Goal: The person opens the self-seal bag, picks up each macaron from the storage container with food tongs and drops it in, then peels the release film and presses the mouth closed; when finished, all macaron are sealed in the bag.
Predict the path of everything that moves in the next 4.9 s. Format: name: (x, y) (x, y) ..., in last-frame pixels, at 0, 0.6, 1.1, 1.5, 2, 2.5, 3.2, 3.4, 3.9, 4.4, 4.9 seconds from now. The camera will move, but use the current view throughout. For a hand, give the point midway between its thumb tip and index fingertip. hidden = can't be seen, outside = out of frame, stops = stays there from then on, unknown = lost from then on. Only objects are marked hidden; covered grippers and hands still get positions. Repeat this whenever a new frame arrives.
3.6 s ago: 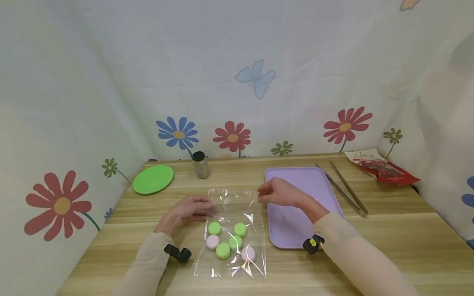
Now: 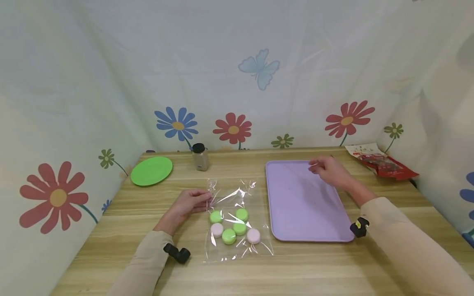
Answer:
left hand: (209, 194) (207, 194) (208, 188) stops
right hand: (305, 165) (265, 174) (257, 186) (256, 182) (256, 181) (255, 181) (256, 182) (254, 182) (254, 184) stops

